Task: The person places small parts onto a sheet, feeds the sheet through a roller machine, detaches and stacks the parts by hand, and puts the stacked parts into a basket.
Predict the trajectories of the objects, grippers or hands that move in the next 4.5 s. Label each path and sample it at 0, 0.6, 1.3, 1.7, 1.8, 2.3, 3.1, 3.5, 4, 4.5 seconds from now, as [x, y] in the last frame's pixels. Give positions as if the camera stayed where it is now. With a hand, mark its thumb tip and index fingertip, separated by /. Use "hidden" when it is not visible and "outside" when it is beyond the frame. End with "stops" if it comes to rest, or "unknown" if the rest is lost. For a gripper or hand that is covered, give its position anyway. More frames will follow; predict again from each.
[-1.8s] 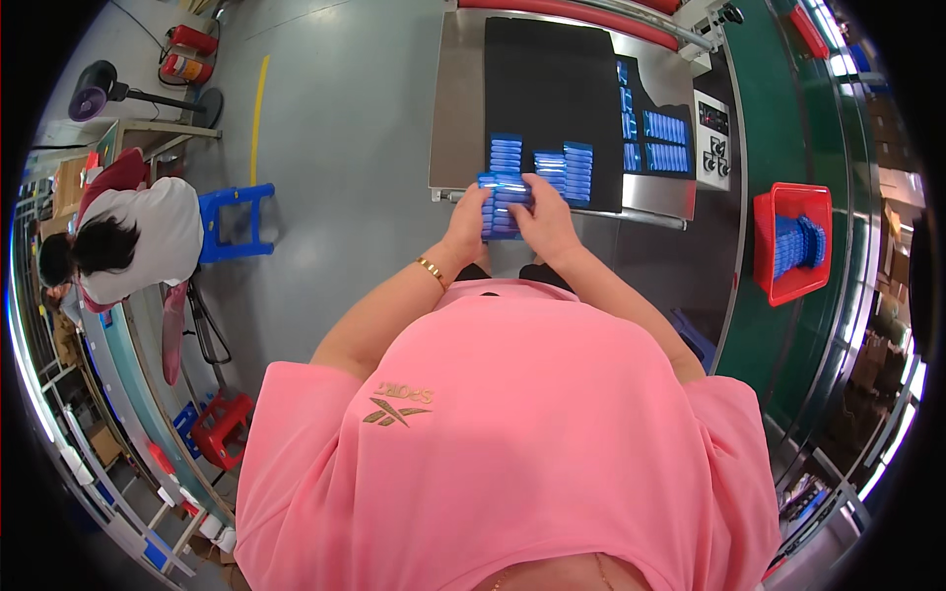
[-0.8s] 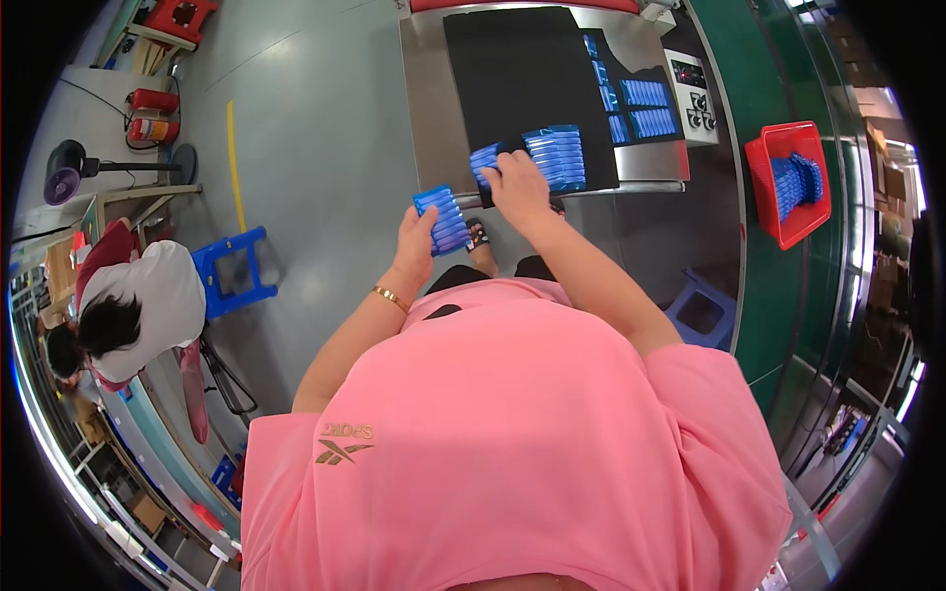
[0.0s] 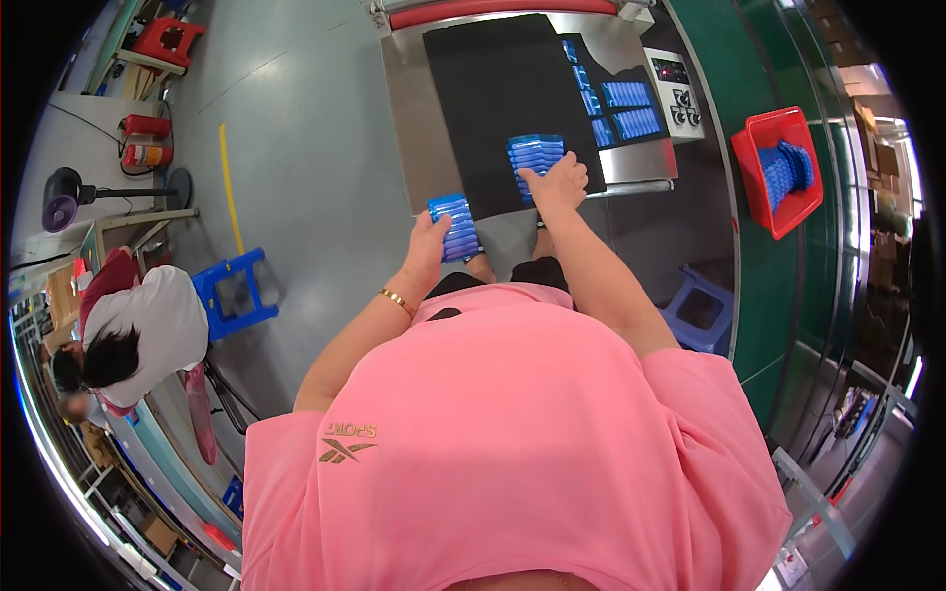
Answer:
stack of blue parts: [454, 228] [465, 203] [454, 190] [425, 198] [431, 213] [513, 216] [558, 213] [559, 212] [537, 222] [523, 212]
black rectangular sheet: [510, 108] [510, 108] [509, 112] [611, 85] [674, 70] outside outside stops
small stack of blue parts: [537, 163] [513, 173] hidden hidden hidden hidden hidden hidden hidden hidden
bunch of blue ribbed parts: [627, 95] [627, 95] [627, 95] [627, 95] [627, 95] [627, 95] [623, 94] [628, 126] [538, 55] [504, 49]
left hand: [447, 214]/[454, 210] [462, 194]/[467, 187] [444, 175]/[449, 170] [407, 189]/[412, 176] [413, 206]/[416, 190] [497, 214]/[490, 205] [548, 206]/[543, 197] [548, 205]/[545, 199] [527, 217]/[524, 209] [513, 205]/[511, 198]
right hand: [527, 174]/[570, 157] [513, 165]/[515, 160] [582, 162]/[601, 157] [724, 52]/[699, 39] [792, 33]/[771, 20] unknown

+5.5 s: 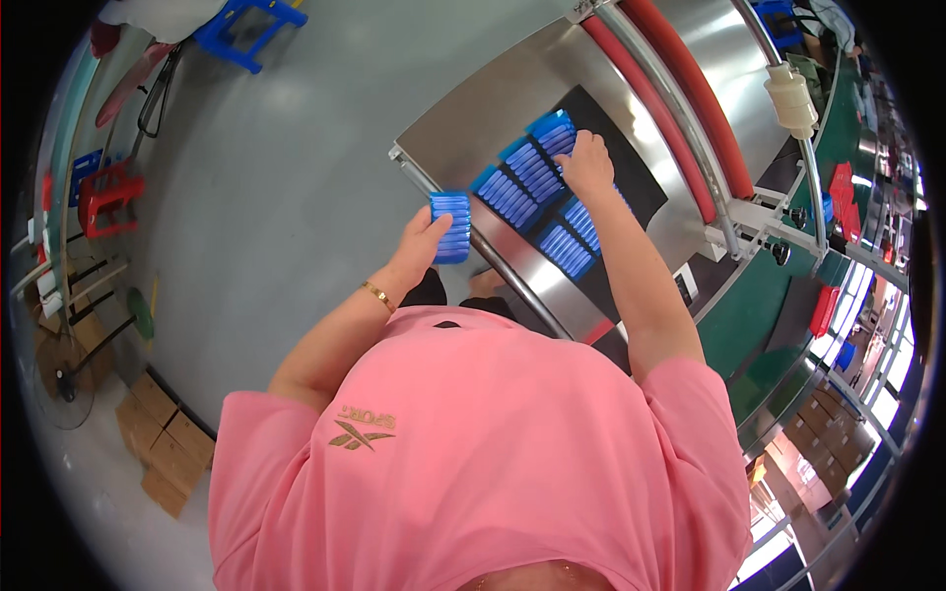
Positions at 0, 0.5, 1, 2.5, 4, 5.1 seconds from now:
stack of blue parts: [451, 228] [447, 245] [445, 253] [476, 263] [510, 289] [655, 449]
bunch of blue ribbed parts: [557, 139] [530, 157] [533, 163] [604, 187] [555, 234] hidden
left hand: [449, 216]/[456, 209] [446, 227]/[453, 222] [446, 231]/[454, 225] [467, 239]/[475, 235] [499, 259]/[504, 253] [645, 373]/[645, 371]
right hand: [559, 157]/[581, 140] [534, 165]/[550, 157] [531, 175]/[554, 168] [604, 201]/[627, 183] [561, 254]/[582, 235] [617, 384]/[637, 386]

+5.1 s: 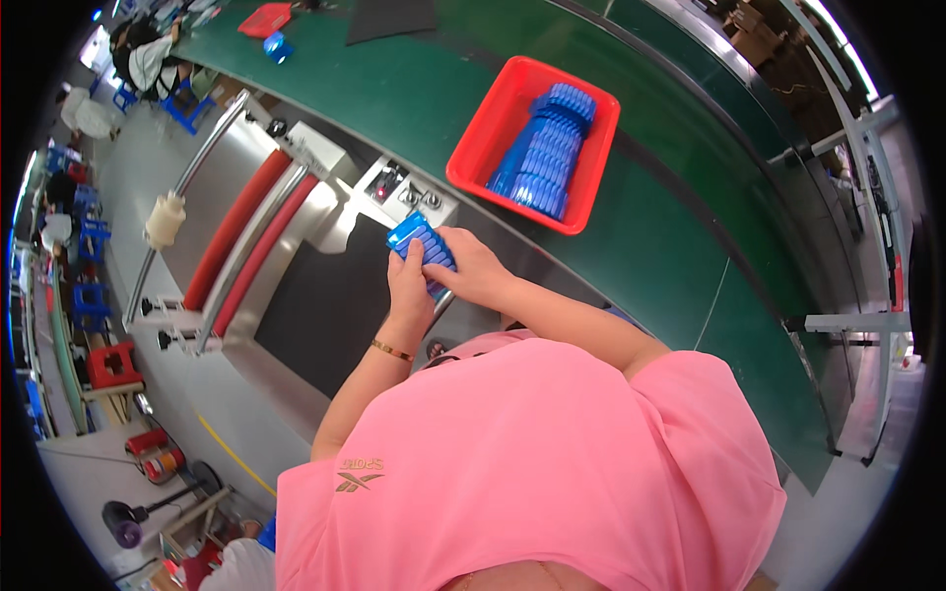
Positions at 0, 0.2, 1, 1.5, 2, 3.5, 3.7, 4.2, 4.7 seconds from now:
stack of blue parts: [423, 248] [495, 182] [580, 85] [585, 86] [572, 81] [551, 91] [551, 91] hidden hidden
black sheet with torn corner: [328, 303] [328, 303] [328, 303] [328, 303] [328, 303] [319, 255] [353, 175] outside [356, 41]
left hand: [413, 239]/[419, 233] [463, 182]/[469, 176] [544, 90]/[528, 87] [540, 93]/[520, 97] [537, 96]/[526, 95] [340, 350]/[329, 309] [340, 293]/[352, 229] [337, 103]/[308, 72] [410, 486]/[394, 480]
right hand: [433, 267]/[442, 230] [486, 211]/[490, 194] [574, 101]/[576, 94] [577, 111]/[587, 98] [569, 120]/[574, 99] [347, 280]/[342, 277] [377, 217]/[360, 213] [355, 6]/outside [357, 409]/[352, 409]

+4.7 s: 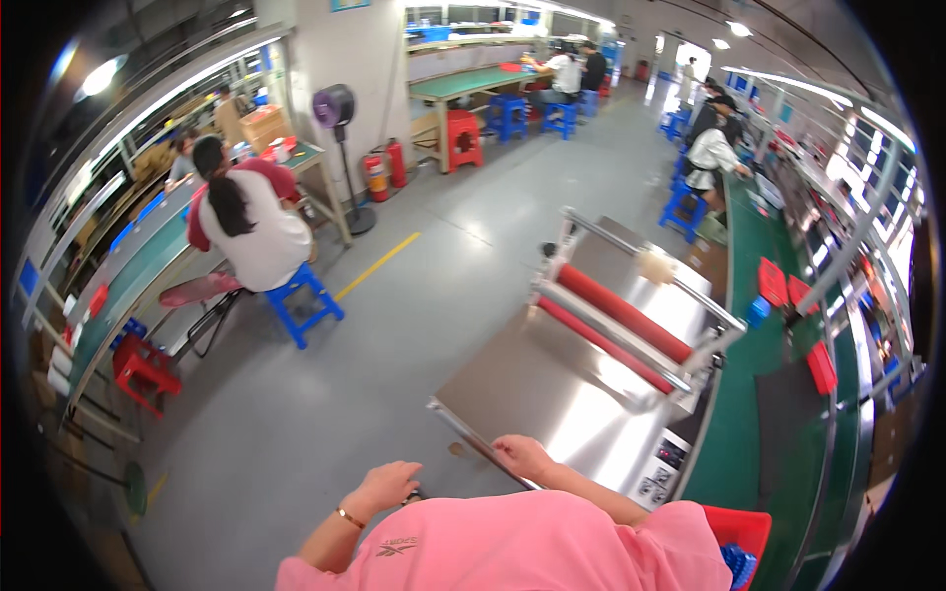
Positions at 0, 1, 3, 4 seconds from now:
left hand: [419, 488]/[422, 472] [266, 112]/[254, 107] [540, 167]/[534, 171] [678, 219]/[677, 221]
right hand: [500, 450]/[497, 443] [403, 343]/[406, 345] [590, 263]/[593, 263] [620, 224]/[624, 228]

